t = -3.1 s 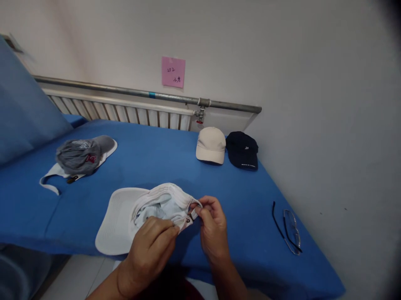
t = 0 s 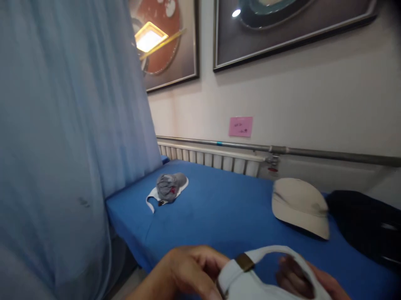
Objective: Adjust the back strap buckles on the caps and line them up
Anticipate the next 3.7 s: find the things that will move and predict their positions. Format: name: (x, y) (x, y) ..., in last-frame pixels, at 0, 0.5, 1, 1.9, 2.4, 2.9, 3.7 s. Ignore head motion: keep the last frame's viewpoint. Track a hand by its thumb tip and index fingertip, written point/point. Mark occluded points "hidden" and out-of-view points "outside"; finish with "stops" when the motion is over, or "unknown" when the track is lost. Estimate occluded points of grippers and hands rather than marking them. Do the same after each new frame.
white baseball cap with dark logo: (263, 282) (234, 253) (229, 255) (232, 249) (231, 250) (232, 253) (232, 225)
left hand: outside (218, 222)/(222, 217) (218, 220)/(222, 224) (215, 220)/(219, 223) (214, 220)/(217, 224) (212, 218)/(220, 221) (223, 202)/(233, 200)

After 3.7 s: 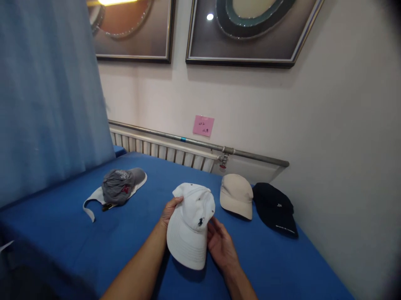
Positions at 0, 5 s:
white baseball cap with dark logo: (191, 222) (180, 204)
left hand: (184, 199)/(194, 196) (167, 190)/(172, 187)
right hand: (214, 218)/(210, 215) (201, 220)/(197, 217)

